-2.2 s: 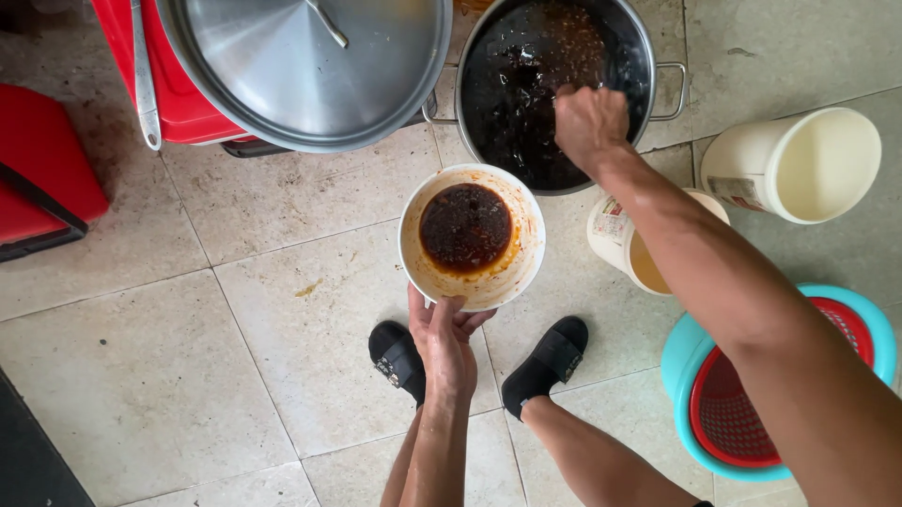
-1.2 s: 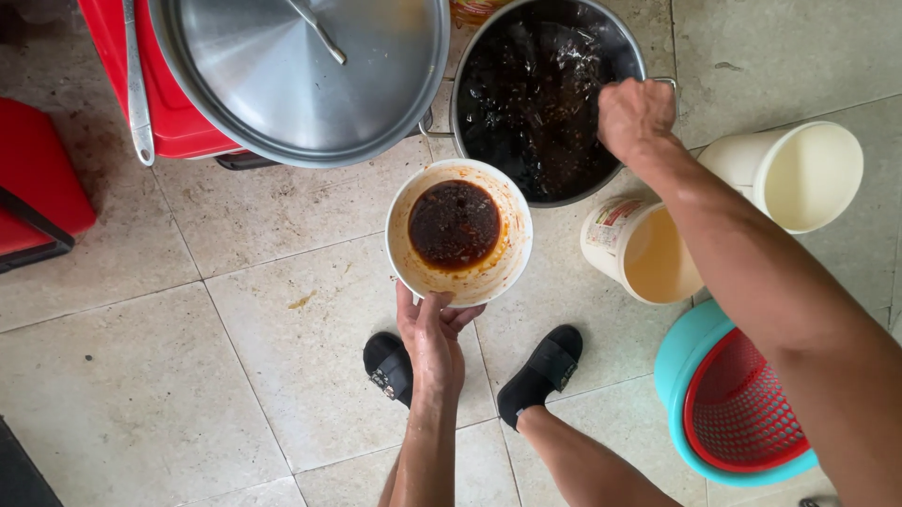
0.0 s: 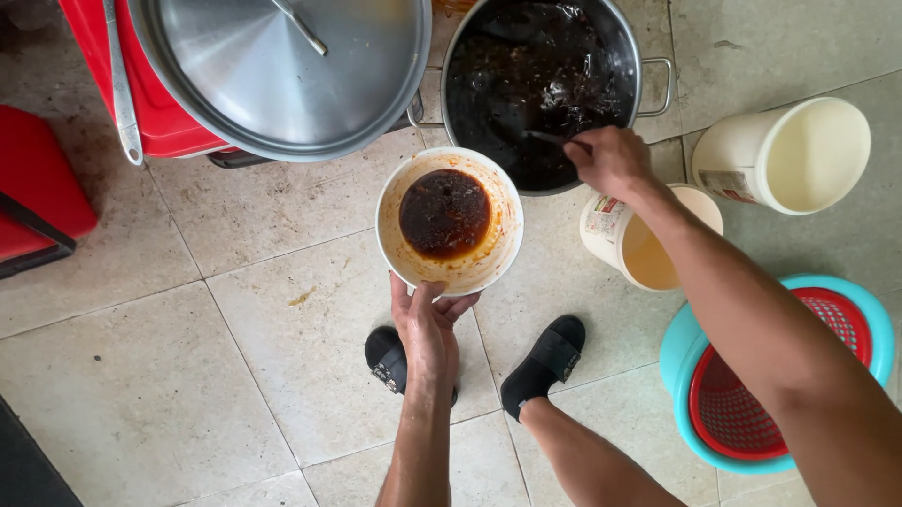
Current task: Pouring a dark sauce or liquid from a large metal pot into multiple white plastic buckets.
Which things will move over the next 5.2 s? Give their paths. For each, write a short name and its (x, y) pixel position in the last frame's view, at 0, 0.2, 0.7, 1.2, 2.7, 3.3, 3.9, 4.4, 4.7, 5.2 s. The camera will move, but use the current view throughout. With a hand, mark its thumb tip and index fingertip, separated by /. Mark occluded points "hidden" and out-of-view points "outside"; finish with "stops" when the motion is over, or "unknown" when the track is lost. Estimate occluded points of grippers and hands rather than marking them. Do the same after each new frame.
white sauce bowl: (450, 223) (455, 221) (452, 223) (462, 219) (478, 224) (514, 234) (549, 176) (535, 170) (535, 163) (524, 185)
metal ladle with dark red handle: (536, 135) (514, 122) (583, 83) (574, 94) (554, 153) (650, 115) (665, 138) (651, 158) (685, 136) (629, 201)
left hand: (436, 278)/(419, 245) (437, 276)/(421, 246) (437, 280)/(419, 247) (441, 279)/(425, 246) (449, 276)/(437, 249) (471, 278)/(453, 247) (472, 211)/(465, 186) (465, 202)/(462, 180) (470, 200)/(465, 174) (459, 207)/(450, 176)
right hand: (571, 149)/(574, 161) (546, 137)/(546, 146) (604, 113)/(606, 117) (608, 120)/(607, 115) (582, 166)/(583, 164) (653, 170)/(665, 146) (654, 181)/(664, 162) (637, 183)/(639, 170) (694, 176)/(682, 183) (646, 186)/(650, 175)

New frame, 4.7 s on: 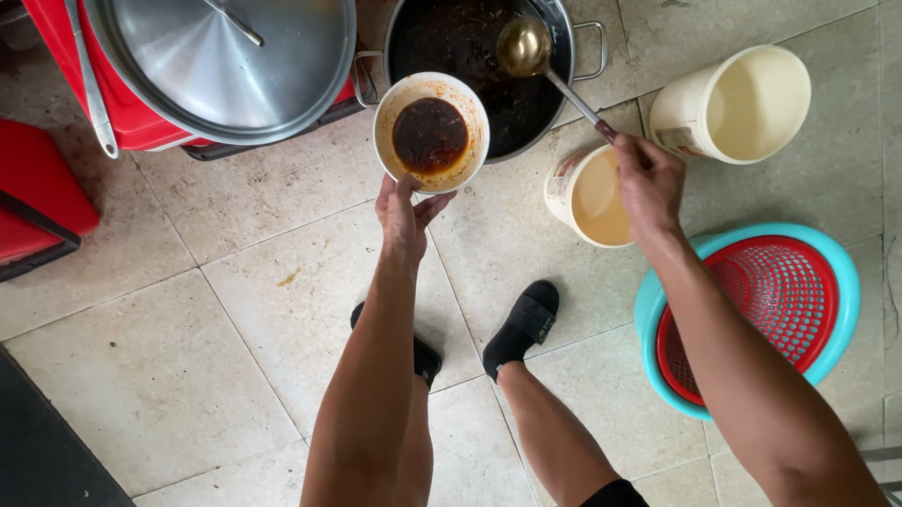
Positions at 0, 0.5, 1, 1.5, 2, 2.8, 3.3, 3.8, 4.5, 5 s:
white sauce bowl: (431, 134) (437, 149) (390, 214) (355, 239) (348, 221) (334, 215) stops
metal ladle with dark red handle: (575, 100) (497, 155) (379, 160) (350, 198) (316, 191) (308, 187) stops
large steel pot with two handles: (481, 62) (481, 62) (481, 62) (481, 62) (481, 62) (480, 65) (487, 101) (518, 235) (654, 363) (671, 348)
left hand: (414, 177)/(412, 154) (405, 184)/(399, 157) (366, 251)/(369, 224) (354, 274)/(347, 254) (370, 250)/(350, 240) (375, 97)/(367, 94) (361, 143)/(357, 143) (346, 214)/(353, 223) (493, 283)/(491, 310) (526, 275)/(521, 298)
right hand: (617, 138)/(609, 146) (552, 149)/(557, 139) (447, 120)/(441, 103) (535, 103)/(526, 99) (573, 73)/(571, 60) (607, 45)/(593, 55) (619, 72)/(610, 89) (658, 229)/(643, 247) (765, 370)/(749, 385) (776, 348)/(764, 363)

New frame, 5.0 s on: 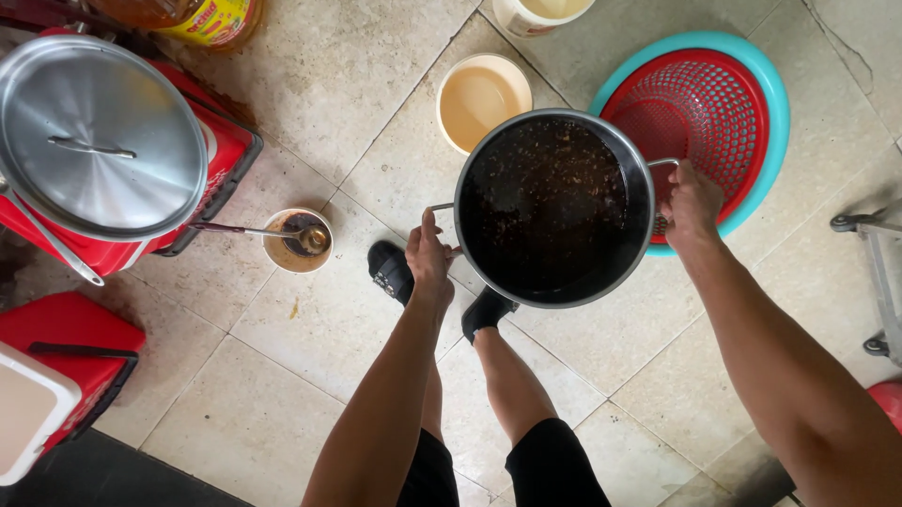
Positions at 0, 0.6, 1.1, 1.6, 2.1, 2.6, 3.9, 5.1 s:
large steel pot with two handles: (554, 208) (550, 205) (544, 197) stops
right hand: (681, 159)/(676, 177) (675, 152)/(670, 167) (671, 144)/(666, 159) (670, 142)/(663, 155) (669, 140)/(663, 153) (666, 137)/(658, 154) (662, 133)/(653, 150) (660, 126)/(654, 143)

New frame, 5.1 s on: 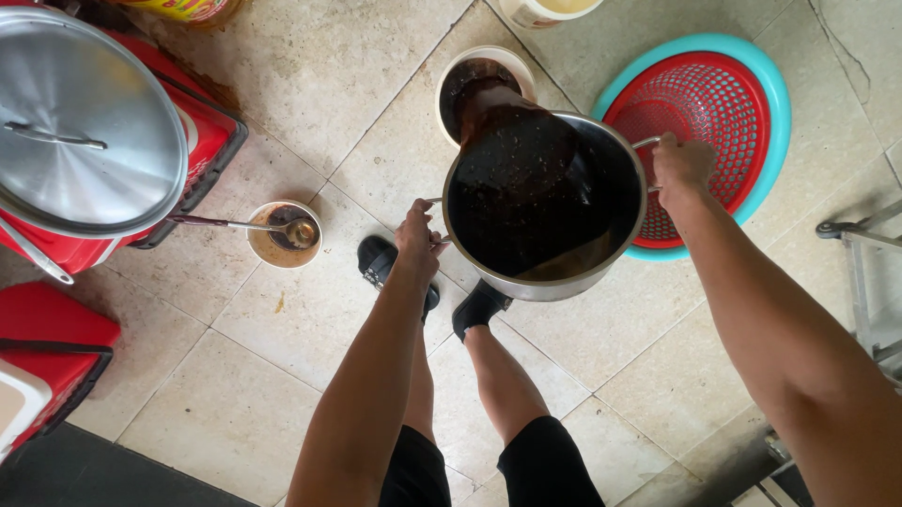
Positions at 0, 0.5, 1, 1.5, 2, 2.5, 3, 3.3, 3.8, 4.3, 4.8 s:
large steel pot with two handles: (544, 204) (545, 206) (546, 203) (557, 203) (566, 205) (575, 199) (634, 115) (673, 39) (687, 12) (682, 17) (681, 20)
left hand: (427, 204)/(431, 216) (425, 202)/(432, 214) (429, 204)/(435, 214) (441, 214)/(442, 216) (445, 219)/(449, 221) (441, 219)/(447, 221) (476, 139)/(485, 148) (512, 73)/(523, 85) (540, 57)/(548, 69) stops
right hand: (665, 132)/(657, 149) (665, 132)/(661, 150) (668, 136)/(661, 149) (689, 146)/(682, 159) (698, 157)/(701, 178) (725, 147)/(724, 168) (805, 38)/(802, 58) outside outside outside outside

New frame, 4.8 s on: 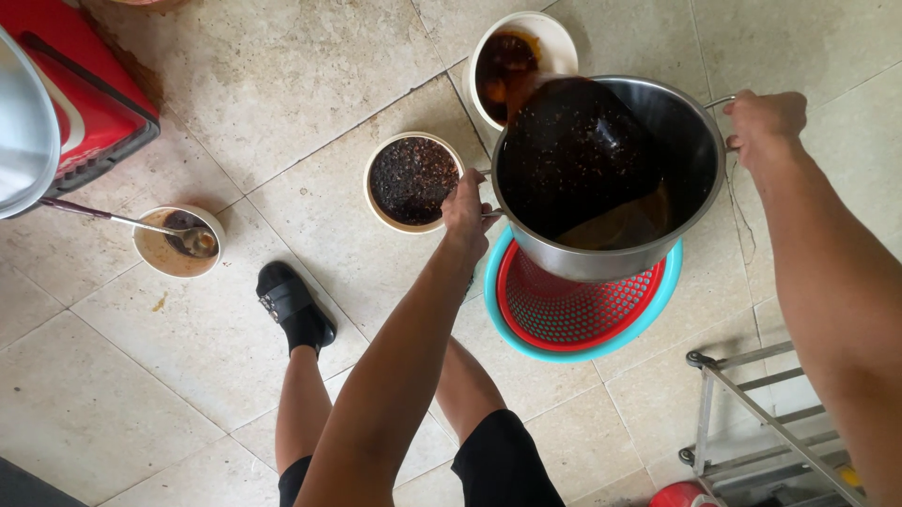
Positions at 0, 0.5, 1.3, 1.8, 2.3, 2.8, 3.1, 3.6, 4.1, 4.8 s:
large steel pot with two handles: (607, 179) (608, 180) (612, 175) (612, 173) (613, 170) (619, 160) (623, 158) (621, 160) (625, 159) (582, 180)
left hand: (476, 174)/(485, 180) (475, 174)/(483, 183) (477, 171)/(479, 182) (472, 168)/(478, 178) (471, 162)/(478, 172) (482, 166)/(486, 176) (488, 172)/(497, 178) (495, 179)/(496, 184) (496, 182)/(488, 182) (415, 214)/(424, 206)
right hand: (739, 97)/(740, 104) (737, 94)/(738, 105) (743, 80)/(750, 83) (746, 68)/(754, 68) (746, 58)/(757, 58) (756, 54)/(759, 64) (764, 61)/(750, 81) (761, 84)/(756, 93) (761, 91)/(761, 99) (757, 111)/(748, 109)

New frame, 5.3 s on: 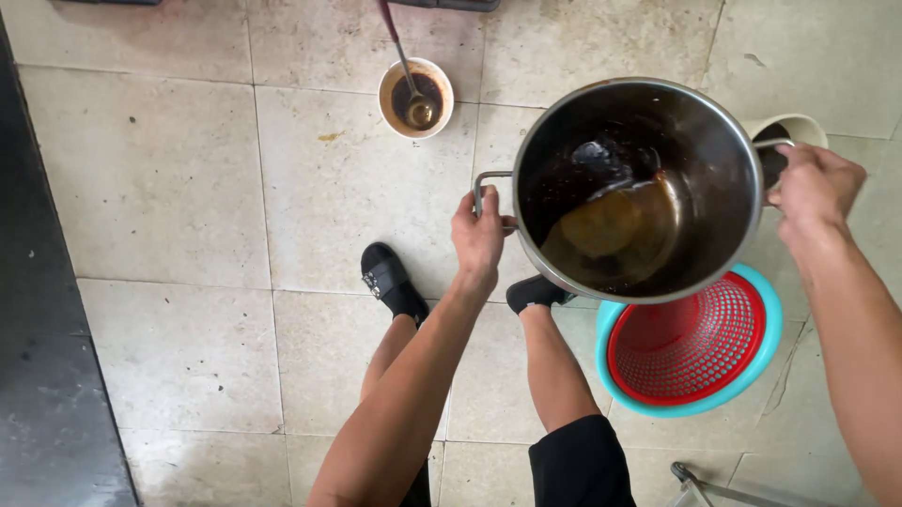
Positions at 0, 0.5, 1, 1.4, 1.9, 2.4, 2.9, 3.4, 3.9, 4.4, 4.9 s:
large steel pot with two handles: (637, 190) (514, 151) (498, 133) stops
left hand: (495, 190)/(495, 189) (389, 182)/(406, 182) stops
right hand: (796, 145)/(782, 147) (619, 61)/(619, 63) (580, 21)/(586, 18) (571, 15)/(580, 10) (562, 11)/(572, 6) (565, 8)/(574, 1) (565, 8)/(574, 6) (562, 6)/(573, 5) (562, 8)/(571, 9) (562, 7)/(565, 12) (562, 19)/(571, 20)

